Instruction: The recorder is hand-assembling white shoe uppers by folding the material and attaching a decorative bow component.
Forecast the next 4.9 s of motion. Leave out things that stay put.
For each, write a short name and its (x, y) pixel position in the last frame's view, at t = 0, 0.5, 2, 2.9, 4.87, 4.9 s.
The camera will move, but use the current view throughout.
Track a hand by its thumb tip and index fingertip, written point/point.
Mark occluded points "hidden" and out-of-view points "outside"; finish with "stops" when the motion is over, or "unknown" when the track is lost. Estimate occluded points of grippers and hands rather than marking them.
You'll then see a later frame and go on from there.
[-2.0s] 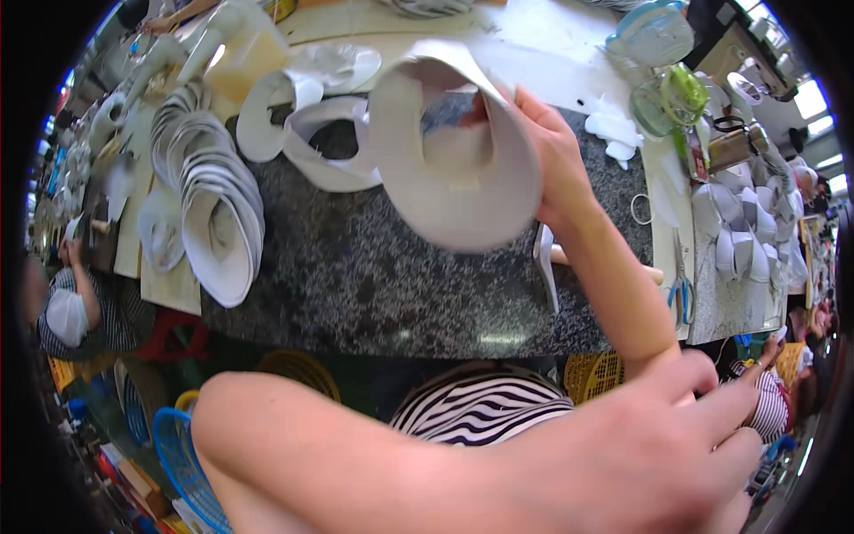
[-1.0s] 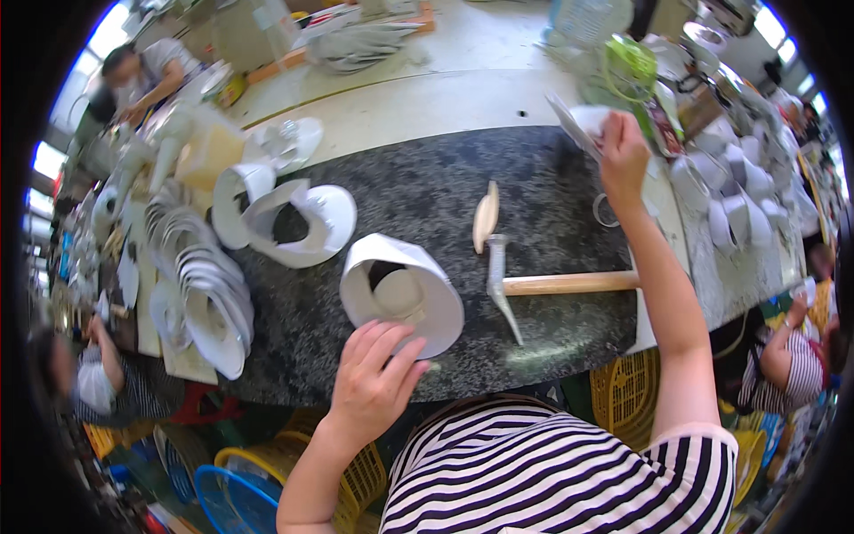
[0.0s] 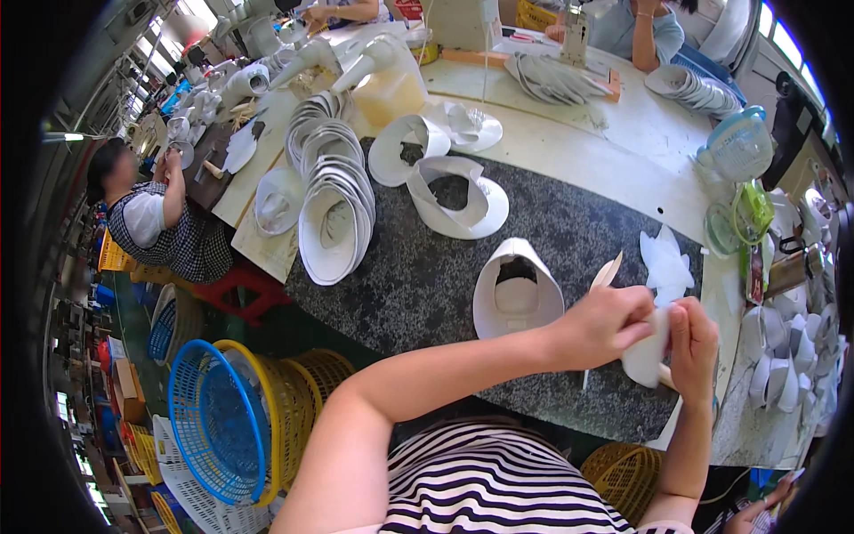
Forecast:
white shoe upper with jeweled bow: (516, 290) (516, 290) (522, 301) (480, 278) (491, 245) (492, 252)
thin translucent white reinforcement piece: (647, 350) (508, 357) (530, 336) hidden hidden hidden
beige crescent-shaped pad: (603, 275) (603, 275) (603, 275) (596, 271) (541, 346) (530, 352)
left hand: (650, 329)/(646, 309) (479, 357)/(481, 367) (493, 342)/(469, 349) (458, 276)/(469, 265) (448, 279)/(435, 237) (454, 290)/(440, 246)
right hand: (676, 308)/(671, 309) (553, 353)/(559, 348) (547, 332)/(552, 318) (605, 281)/(608, 275) (523, 333)/(533, 314) (511, 341)/(519, 321)

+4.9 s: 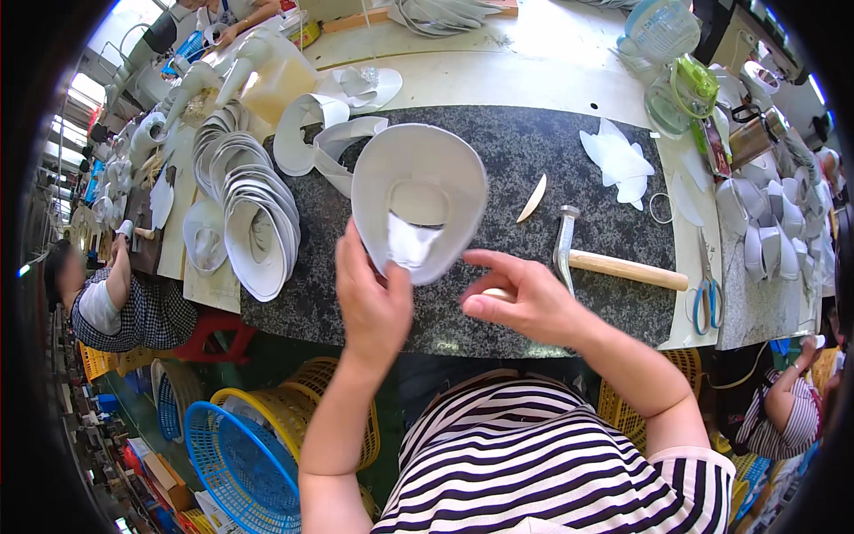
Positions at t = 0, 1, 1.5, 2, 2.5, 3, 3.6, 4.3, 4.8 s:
white shoe upper with jeweled bow: (418, 203) (447, 349) (453, 361) (455, 350) (457, 325) (427, 275) (544, 288) (548, 279) (495, 266)
beige crescent-shaped pad: (496, 294) (514, 312) (514, 330) (510, 318) (520, 264) (533, 263) (512, 283) (490, 302) hidden
left hand: (394, 256)/(363, 217) (462, 290)/(481, 277) (467, 304)/(480, 290) (464, 316)/(470, 287) (475, 308)/(473, 275) (446, 276)/(444, 259) (464, 291)/(475, 288) (468, 295)/(482, 292) (459, 296)/(472, 288)
right hand: (471, 289)/(474, 265) (493, 295)/(480, 276) (500, 299)/(466, 283) (495, 294)/(474, 280) (495, 264)/(475, 240) (535, 261)/(512, 253) (508, 291)/(494, 276) (503, 294)/(493, 278) (506, 278)/(504, 266)

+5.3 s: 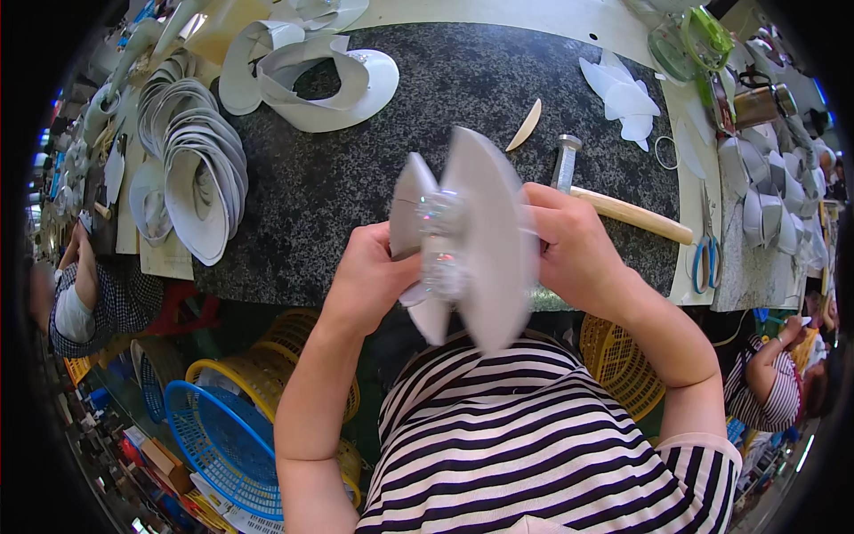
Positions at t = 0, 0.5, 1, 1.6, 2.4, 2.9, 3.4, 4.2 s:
white shoe upper with jeweled bow: (467, 240) (537, 224) (548, 239) (518, 274) (513, 278) (519, 129) (367, 169) (430, 188)
left hand: (446, 251)/(449, 234) (449, 237)/(448, 231) (460, 234)/(460, 221) (444, 235)/(449, 212) (451, 237)/(449, 215) (353, 245)/(402, 184) (361, 238)/(361, 184) (405, 249)/(417, 195)
right hand: (496, 247)/(490, 230) (483, 225)/(469, 207) (491, 240)/(474, 209) (488, 253)/(469, 233) (499, 282)/(475, 248) (555, 206)/(532, 193) (523, 164)/(496, 155) (477, 192)/(459, 184)

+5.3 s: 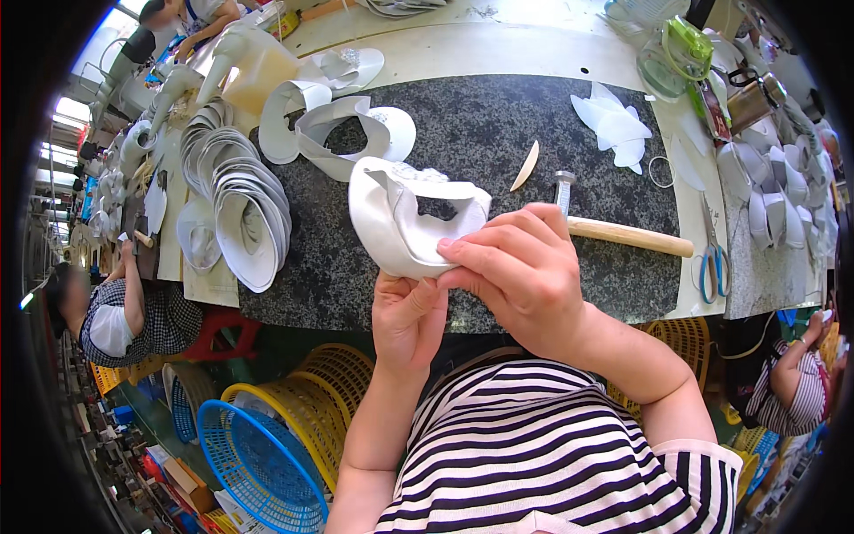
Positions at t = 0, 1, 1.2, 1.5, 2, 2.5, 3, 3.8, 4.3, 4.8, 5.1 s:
white shoe upper with jeweled bow: (414, 216) (414, 214) (405, 215) (414, 224) (412, 224) (417, 233) (424, 225) (428, 227) (466, 254) (461, 242) (404, 221)
left hand: (422, 287)/(414, 234) (431, 278)/(422, 242) (428, 268)/(418, 234) (425, 263)/(426, 229) (442, 277)/(436, 251) (447, 282)/(445, 259) (453, 287)/(422, 247) (418, 264)/(420, 238) (409, 282)/(428, 246) (434, 284)/(439, 254) (395, 259)/(398, 233)
right hand: (450, 286)/(454, 252) (485, 273)/(476, 261) (467, 276)/(465, 248) (471, 269)/(466, 247) (466, 281)/(466, 254) (466, 281)/(469, 267) (468, 287)/(474, 277) (467, 289)/(471, 271) (494, 291)/(467, 259) (452, 255)/(448, 244) (490, 215)/(494, 202)

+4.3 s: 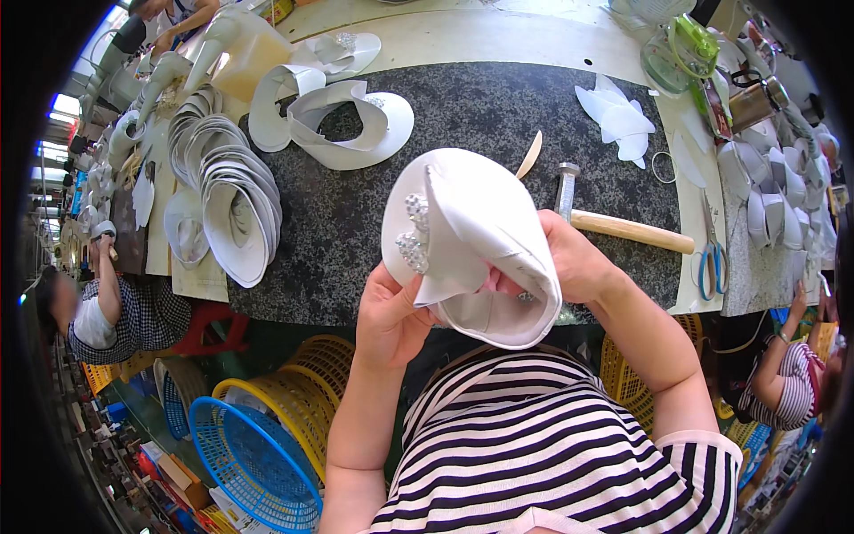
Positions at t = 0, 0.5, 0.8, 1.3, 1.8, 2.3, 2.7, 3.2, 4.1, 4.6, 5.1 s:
white shoe upper with jeweled bow: (470, 247) (462, 235) (403, 212) (429, 212) (421, 212) (446, 251) (463, 271) (498, 253) (444, 223) (428, 227) (422, 226)
left hand: (408, 277)/(428, 239) (436, 280)/(440, 247) (393, 253)/(396, 224) (403, 263)/(386, 217) (415, 277)/(393, 229) (418, 311)/(429, 255) (408, 303)/(416, 254) (455, 296)/(446, 261) (429, 272)/(428, 237) (388, 267)/(381, 223) (405, 272)/(374, 216)
right hand: (500, 287)/(471, 253) (452, 247)/(448, 236) (496, 207)/(501, 193) (497, 259)/(478, 251) (474, 270)/(464, 256) (502, 294)/(486, 288) (513, 218)/(490, 196) (463, 263)/(461, 270) (468, 275)/(467, 265) (471, 249)/(460, 223) (426, 238)/(440, 227)

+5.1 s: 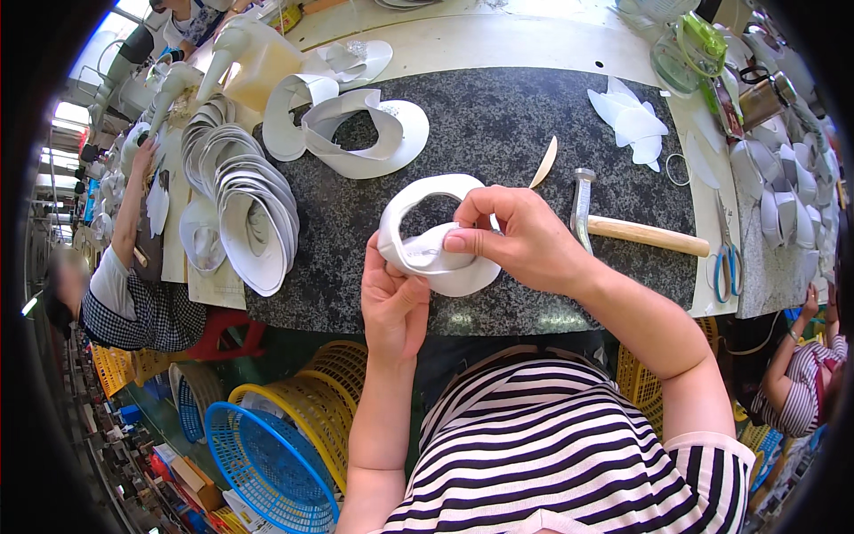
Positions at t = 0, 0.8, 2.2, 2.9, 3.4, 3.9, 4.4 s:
white shoe upper with jeweled bow: (440, 235) (408, 211) (426, 251) (424, 211) (417, 224) (427, 251) (456, 283)
left hand: (425, 281)/(393, 224) (362, 233)/(365, 202) (387, 290)/(388, 248) (378, 228)/(382, 192) (372, 243)/(376, 207) (367, 281)/(373, 214) (407, 286)/(417, 236)
right hand: (445, 246)/(459, 235) (502, 346)/(499, 342) (470, 313)/(472, 296) (483, 293)/(484, 279) (526, 332)/(526, 327) (549, 364)/(546, 346) (480, 280)/(479, 263)

